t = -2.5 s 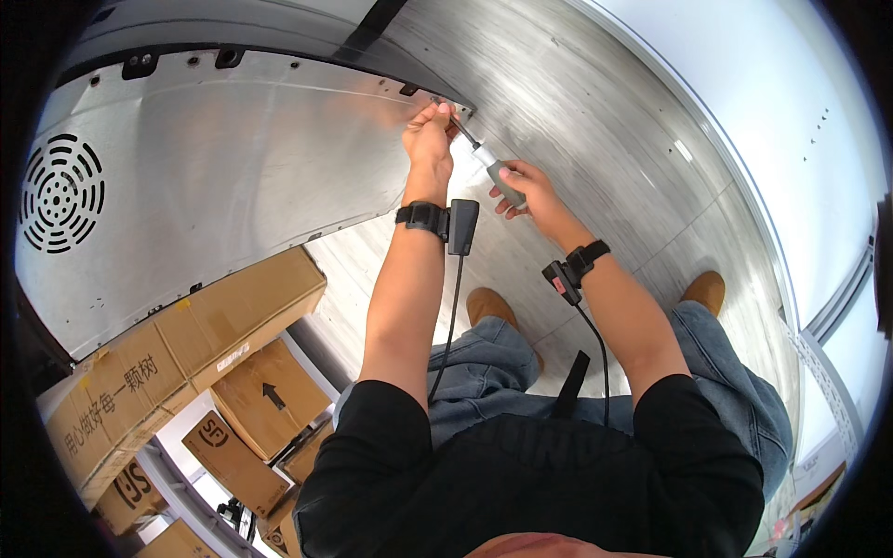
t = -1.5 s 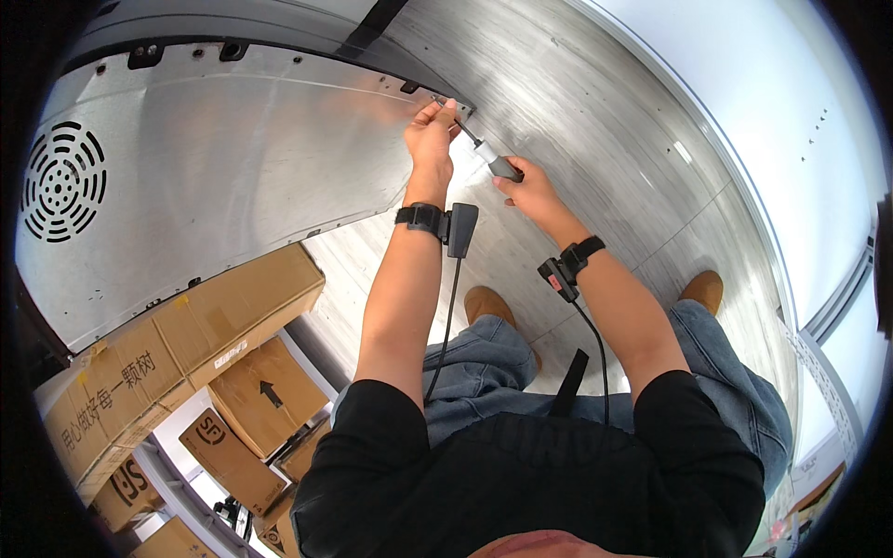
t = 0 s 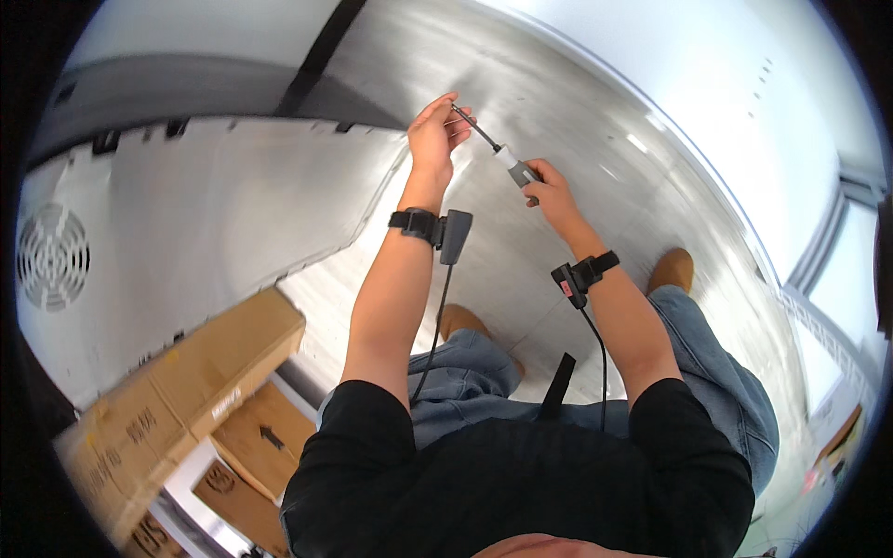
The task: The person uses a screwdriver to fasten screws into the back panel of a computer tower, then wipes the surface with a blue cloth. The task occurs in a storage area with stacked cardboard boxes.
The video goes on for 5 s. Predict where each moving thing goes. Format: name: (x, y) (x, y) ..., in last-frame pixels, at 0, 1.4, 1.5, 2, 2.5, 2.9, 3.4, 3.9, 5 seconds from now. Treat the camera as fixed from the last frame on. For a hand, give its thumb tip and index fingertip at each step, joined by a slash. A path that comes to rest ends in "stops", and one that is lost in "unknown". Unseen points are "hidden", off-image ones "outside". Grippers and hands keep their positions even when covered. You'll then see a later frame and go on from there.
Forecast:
gray-handled screwdriver: (509, 160) (681, 230) (679, 229) (558, 188) (482, 214) stops
small metal screw: (453, 106) hidden hidden hidden (758, 170) stops
left hand: (446, 103)/(456, 95) (726, 142)/(728, 138) (726, 140)/(728, 134) (514, 111)/(523, 110) (438, 173)/(446, 169) (432, 173)/(439, 169) (436, 172)/(441, 168) (447, 175)/(442, 171) (444, 177)/(442, 174)
right hand: (524, 185)/(521, 170) (679, 258)/(668, 234) (678, 258)/(667, 234) (571, 211)/(556, 199) (497, 223)/(494, 226) (490, 221)/(486, 224) (494, 221)/(487, 227) (486, 234)/(494, 216) (491, 245)/(492, 217)

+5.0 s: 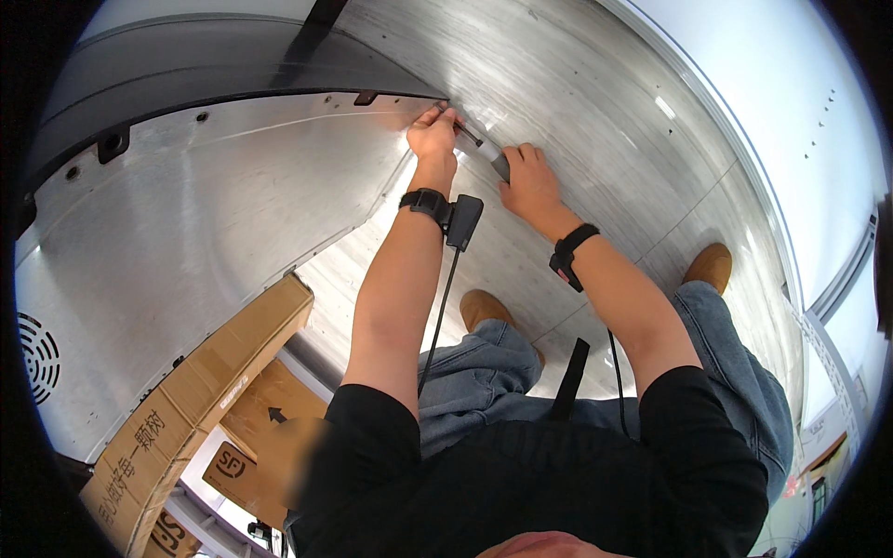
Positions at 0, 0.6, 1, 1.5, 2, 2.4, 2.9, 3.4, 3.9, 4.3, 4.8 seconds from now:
right hand: (506, 185)/(507, 155) (503, 187)/(507, 158) (513, 189)/(510, 161) (514, 196)/(516, 162) (516, 192)/(519, 164) (514, 191)/(517, 165) (510, 192)/(514, 167) (511, 197)/(518, 171) (506, 194)/(516, 169) (507, 194)/(517, 171) (506, 172)/(508, 170)

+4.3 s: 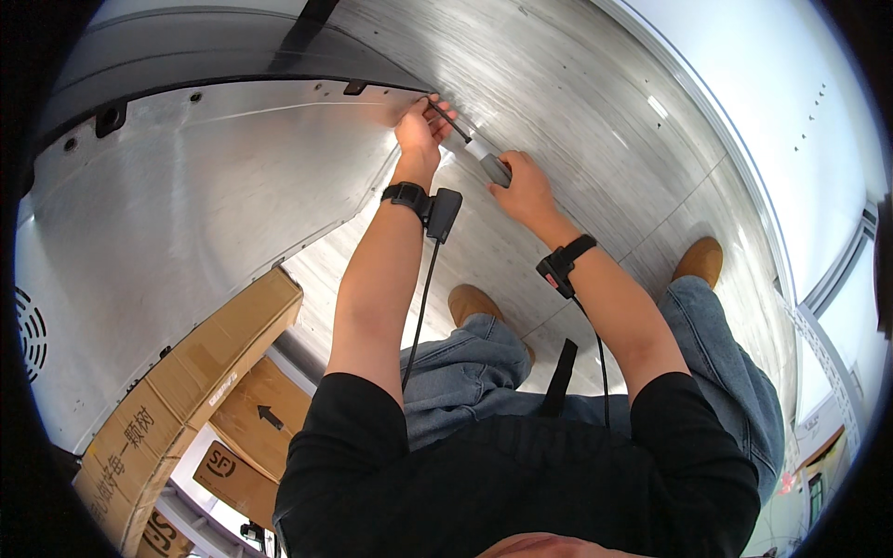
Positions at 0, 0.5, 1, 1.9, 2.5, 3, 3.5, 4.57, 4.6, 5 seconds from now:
gray-handled screwdriver: (481, 153) (482, 153) (484, 150) (592, 154) (723, 218) (718, 210) (705, 176) (265, 523) (255, 531) (208, 550)
small metal screw: (427, 96) (428, 97) (467, 87) (564, 73) (774, 138) (778, 148) (796, 168) hidden hidden hidden
left hand: (423, 100)/(435, 97) (424, 101)/(437, 99) (427, 97)/(436, 100) (553, 67)/(560, 67) (752, 124)/(748, 120) (750, 129)/(755, 121) (687, 66)/(676, 76) (135, 469)/(139, 466) (131, 471)/(134, 472) (103, 471)/(86, 459)
right hand: (492, 185)/(502, 163) (491, 163)/(493, 161) (492, 178)/(501, 152) (591, 183)/(599, 166) (708, 234)/(717, 224) (700, 227)/(711, 217) (688, 202)/(697, 191) outside/(274, 509) outside/(257, 517) outside/(206, 547)

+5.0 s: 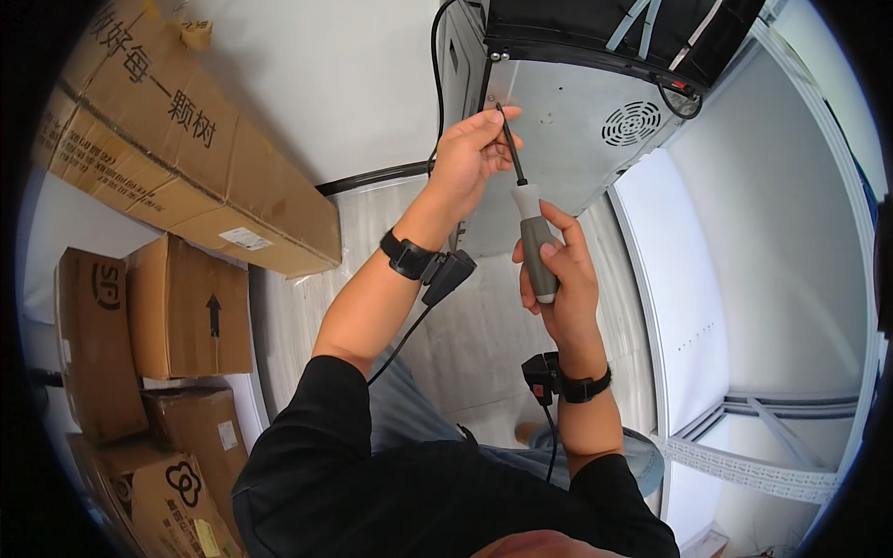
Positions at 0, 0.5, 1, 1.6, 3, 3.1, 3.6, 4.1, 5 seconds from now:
gray-handled screwdriver: (529, 208) (529, 206) (530, 205) (529, 203) (507, 203) (498, 203) (495, 203) stops
left hand: (496, 115)/(519, 114) (492, 113)/(518, 115) (495, 112)/(520, 113) (492, 111)/(518, 114) (498, 117)/(508, 115) (494, 118)/(505, 115) (501, 125)/(501, 123) stops

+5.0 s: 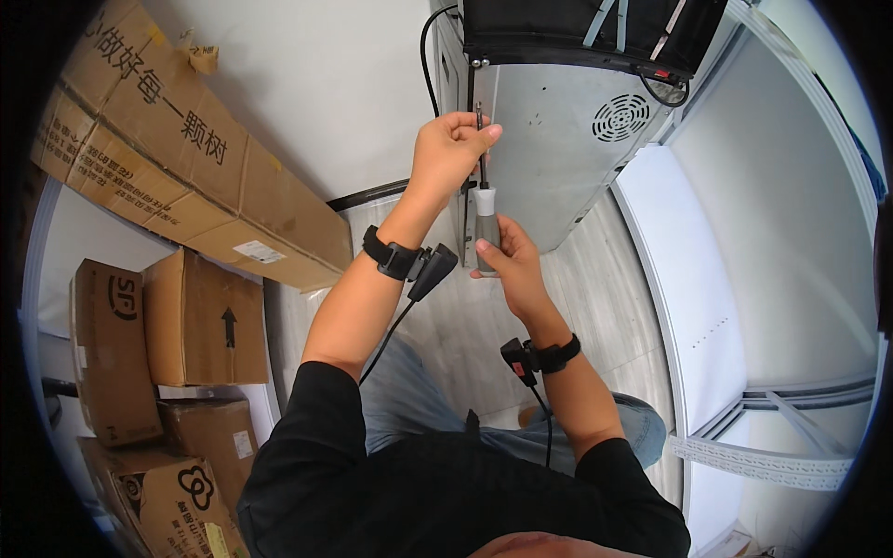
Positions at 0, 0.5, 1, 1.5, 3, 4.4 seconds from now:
gray-handled screwdriver: (486, 205) (482, 207) (487, 211) (519, 250) (718, 338) (663, 304)
small metal screw: (479, 105) (476, 105) (476, 105) (480, 164) (706, 294) hidden
left hand: (490, 129)/(490, 125) (484, 113)/(489, 123) (482, 106)/(487, 124) (472, 152)/(485, 158) (710, 292)/(710, 291) (628, 264)/(636, 269)
right hand: (481, 240)/(482, 219) (494, 232)/(479, 219) (484, 244)/(489, 223) (540, 269)/(526, 256) (722, 346)/(716, 344) (675, 312)/(670, 312)

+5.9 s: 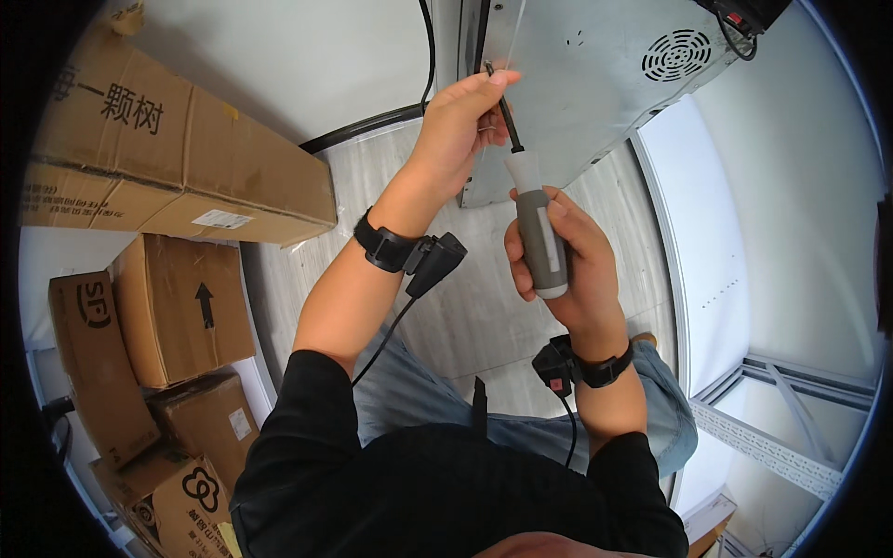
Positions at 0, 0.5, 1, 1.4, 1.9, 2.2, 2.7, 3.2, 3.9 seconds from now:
gray-handled screwdriver: (527, 183) (520, 184) (523, 182) (524, 189) (528, 192) (523, 191) (556, 206) (644, 257) (734, 276)
small metal screw: (487, 64) (499, 63) (508, 70) (514, 72) (518, 74) (513, 72) (526, 99) (587, 143) (706, 210)
left hand: (497, 73)/(521, 80) (516, 92)/(515, 89) (540, 107)/(527, 97) (527, 99)/(531, 93) (528, 101)/(531, 96) (533, 79)/(537, 101) (540, 89)/(550, 108) (618, 147)/(630, 154) (723, 214)/(722, 219)
right hand: (556, 201)/(517, 196) (520, 214)/(502, 199) (501, 226)/(511, 200) (543, 221)/(515, 201) (545, 224)/(508, 205) (525, 228)/(515, 202) (566, 241)/(553, 221) (660, 271)/(638, 275) (738, 287)/(729, 285)

